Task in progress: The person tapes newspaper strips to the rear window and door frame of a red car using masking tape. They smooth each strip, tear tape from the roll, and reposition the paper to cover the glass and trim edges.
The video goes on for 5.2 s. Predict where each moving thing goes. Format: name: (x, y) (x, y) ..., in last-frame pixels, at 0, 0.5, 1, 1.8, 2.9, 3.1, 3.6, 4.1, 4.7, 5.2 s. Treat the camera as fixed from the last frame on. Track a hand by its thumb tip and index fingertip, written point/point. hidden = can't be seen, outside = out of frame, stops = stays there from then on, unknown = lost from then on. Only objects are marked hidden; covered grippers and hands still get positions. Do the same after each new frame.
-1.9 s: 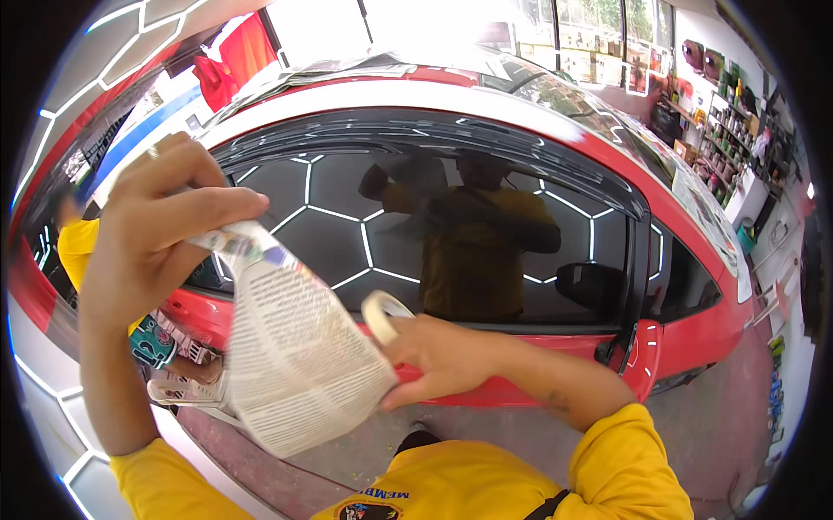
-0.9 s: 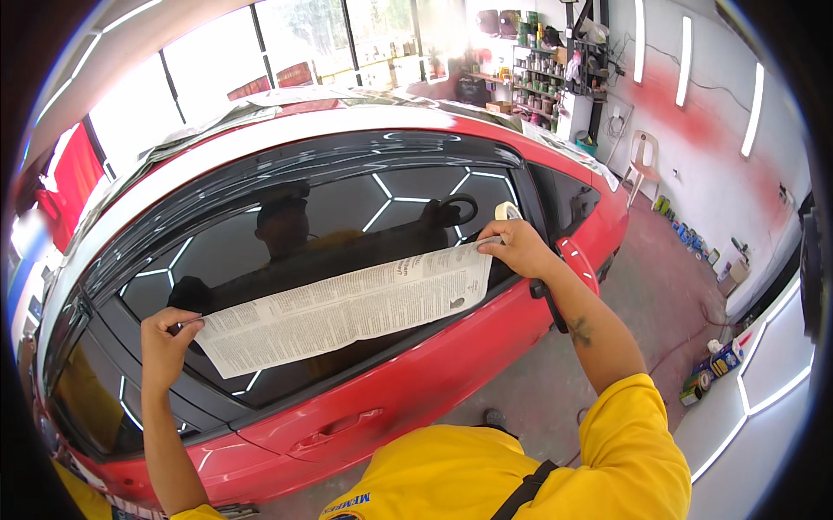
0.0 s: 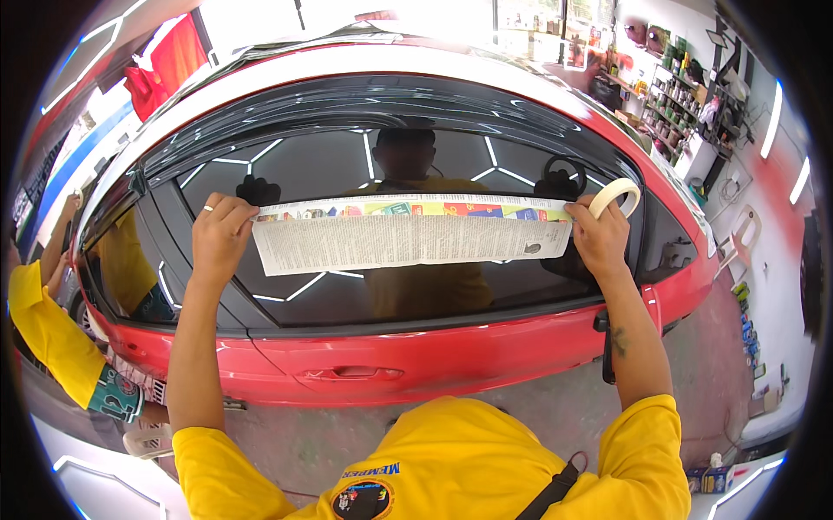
newspaper strip with multicolored band: (410, 231) (413, 233) (413, 235) (416, 273) (418, 273) (424, 274) (426, 274) (425, 280) (403, 282) (411, 284)
roll of cream masking tape: (616, 201) (614, 205) (603, 246) (581, 288) (585, 287) (581, 292) (490, 290) (593, 289) (517, 274) (508, 271)
left hand: (245, 220)/(250, 209) (244, 232)/(254, 215) (261, 245)/(256, 215) (391, 281)/(395, 258) (404, 279)/(404, 245) (411, 280)/(410, 243) (412, 278)/(410, 241) (403, 284)/(401, 246) (346, 285)/(345, 244) (467, 309)/(457, 257)
right hand: (577, 215)/(571, 208) (576, 211)/(567, 203) (536, 243)/(561, 204) (514, 283)/(551, 244) (520, 281)/(559, 241) (526, 276)/(569, 242) (428, 277)/(455, 238) (551, 264)/(575, 238) (460, 282)/(477, 246) (451, 280)/(464, 243)

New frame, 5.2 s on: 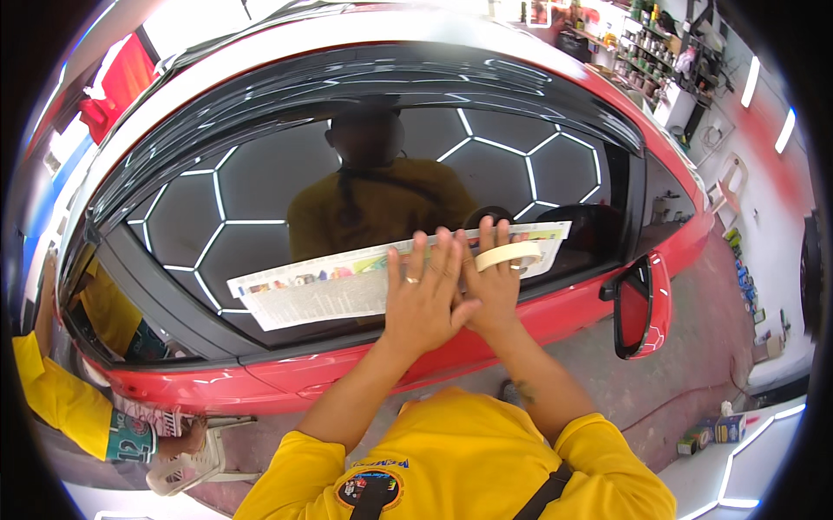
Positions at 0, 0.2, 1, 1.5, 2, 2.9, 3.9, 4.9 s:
newspaper strip with multicolored band: (401, 276) (405, 274) (382, 262) (395, 271) stops
roll of cream masking tape: (508, 256) (519, 255) (447, 252) (419, 209) (408, 209) (382, 215) (396, 219) (442, 269)
left hand: (469, 303)/(451, 248) (444, 292)/(425, 243) (449, 278)/(436, 236) (372, 296)/(343, 245) (385, 280)/(365, 257) (376, 265)/(354, 256) (368, 271)/(358, 265) (243, 290)/(244, 294)
right hand: (446, 272)/(456, 231) (462, 272)/(468, 234) (440, 302)/(452, 235) (411, 260)/(409, 231) (388, 261)/(390, 231) (378, 256)/(367, 234) (389, 257)/(406, 248) (432, 276)/(449, 259)

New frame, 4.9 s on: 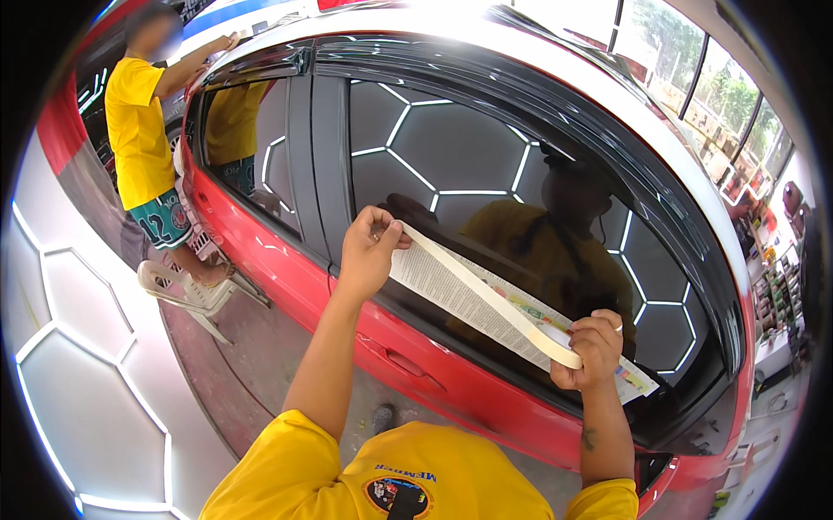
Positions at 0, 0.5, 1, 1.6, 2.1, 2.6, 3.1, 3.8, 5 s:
newspaper strip with multicolored band: (501, 309) (501, 309) (501, 309) (508, 317) (510, 306) (514, 308) (513, 320) (508, 319) (527, 330)
roll of cream masking tape: (566, 350) (579, 350) (579, 339) (574, 334) (571, 331) (579, 330) (559, 355) (592, 341) (668, 417)
left hand: (397, 222)/(394, 226) (400, 227)/(398, 228) (405, 216)/(400, 217) (450, 260)/(413, 219) (464, 269)/(419, 223) (460, 263)/(412, 213) (464, 275)/(409, 210) (470, 276)/(410, 209) (538, 336)/(537, 278)
right hand: (557, 348)/(576, 347) (565, 355)/(583, 349) (569, 339)/(583, 339) (570, 335)/(584, 338) (568, 335)/(582, 337) (577, 333)/(590, 335) (552, 376)/(546, 364) (592, 366)/(578, 321) (661, 429)/(658, 403)

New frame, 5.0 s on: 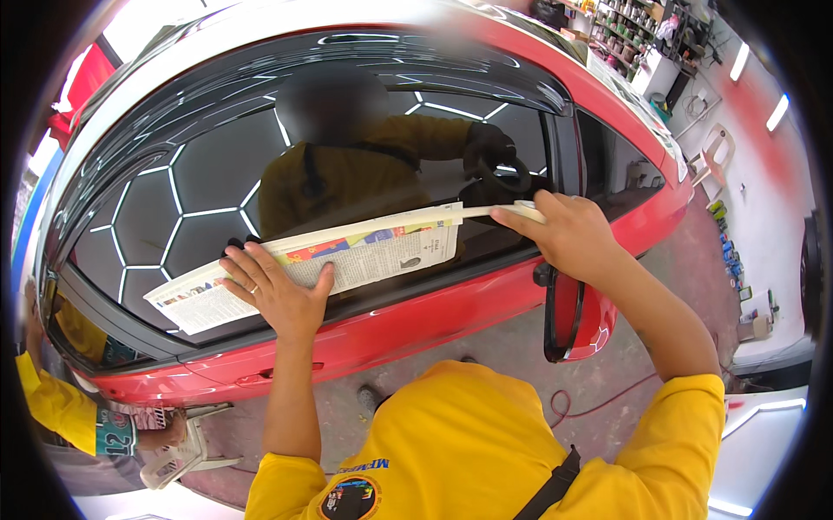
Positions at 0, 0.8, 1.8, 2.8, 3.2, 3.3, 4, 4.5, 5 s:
newspaper strip with multicolored band: (325, 263) (311, 265) (295, 272) (258, 286) (258, 286) hidden hidden hidden hidden
roll of cream masking tape: (528, 213) (503, 201) (554, 257) hidden outside (547, 87) (522, 153) (529, 173) (537, 188)
newspaper strip with blue and gray photos: hidden hidden hidden hidden (106, 272) (189, 335) (281, 270) stops
left hand: (323, 264)/(244, 241) (415, 260)/(374, 210) (488, 252)/(474, 195) unknown
right hand: (537, 230)/(494, 213) (517, 215)/(481, 197) (553, 250)/(555, 225) unknown

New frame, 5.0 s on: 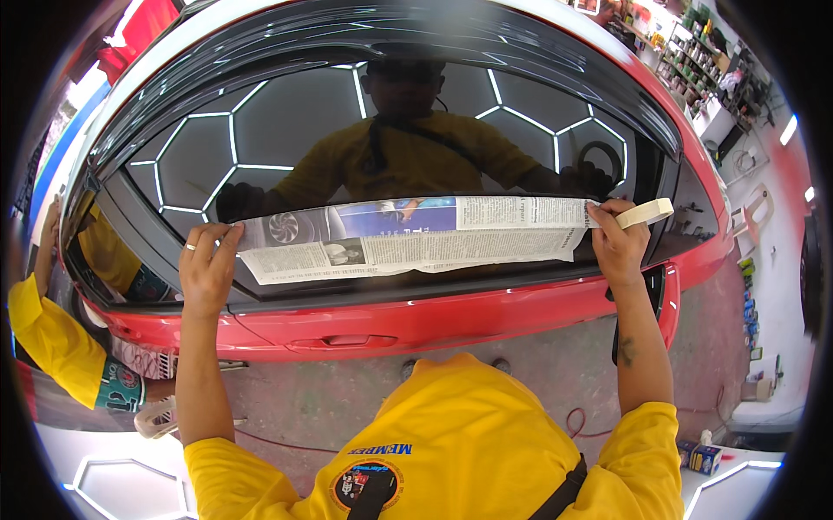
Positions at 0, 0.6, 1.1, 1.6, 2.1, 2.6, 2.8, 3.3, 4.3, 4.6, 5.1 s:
roll of cream masking tape: (643, 214) (634, 251) (620, 255) (616, 257) (527, 270) (621, 262) (567, 269) (555, 252) (435, 187) (436, 168) (402, 185)
newspaper strip with blue and gray photos: (416, 235) (420, 236) (415, 234) (420, 237) (427, 241) (425, 236) (409, 239) (398, 240) (398, 224) (388, 228) (381, 233)
left hand: (227, 245)/(236, 224) (235, 260)/(238, 226) (281, 224)/(230, 217) (448, 239)/(446, 196) (444, 237)/(450, 195) (443, 242)/(448, 199) (459, 246)/(467, 200) (299, 257)/(283, 217) (445, 236)/(427, 200) (436, 240)/(403, 193) (325, 251)/(281, 215)
right hand: (600, 220)/(592, 207) (579, 236)/(587, 206) (541, 207)/(591, 206) (539, 208)/(590, 205) (449, 236)/(474, 197) (581, 225)/(605, 198) (512, 240)/(544, 205) (483, 240)/(529, 198) (419, 221)/(420, 222) (420, 206)/(418, 210) (402, 235)/(394, 212)

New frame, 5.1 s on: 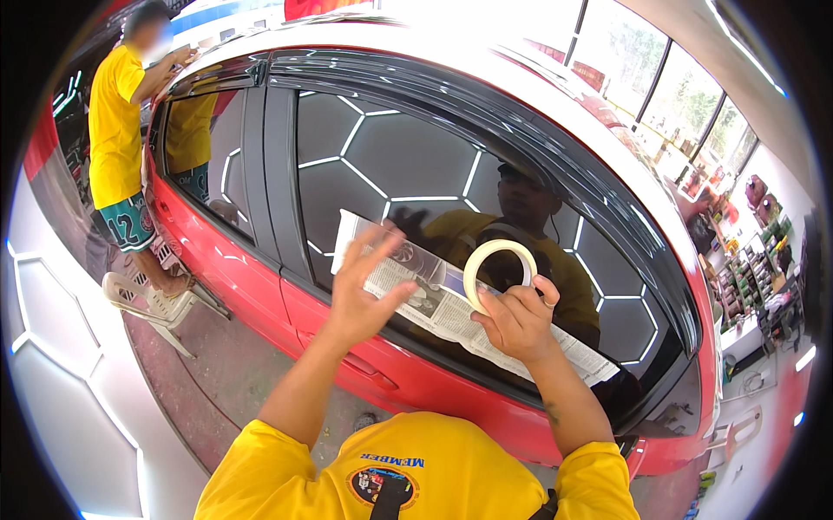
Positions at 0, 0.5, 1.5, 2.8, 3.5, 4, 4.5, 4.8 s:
roll of cream masking tape: (500, 276) (492, 287) (495, 302) (493, 296) (546, 351) (552, 333) (545, 327) (543, 325)
newspaper strip with blue and gray photos: (458, 299) (459, 300) (450, 300) (451, 295) (462, 305) (464, 303) (463, 306) (469, 312)
left hand: (412, 284)/(403, 235) (359, 249)/(358, 248) (357, 231)/(349, 221) (339, 222)/(309, 219) (411, 265)/(361, 212) (416, 262)/(364, 210) (415, 263)/(381, 210) (484, 331)/(481, 273)
right hand: (475, 310)/(484, 291) (470, 319)/(492, 312) (474, 336)/(498, 324) (474, 327)/(496, 316) (543, 371)/(521, 334) (544, 349)/(529, 307) (539, 344)/(528, 304) (527, 339)/(527, 303)

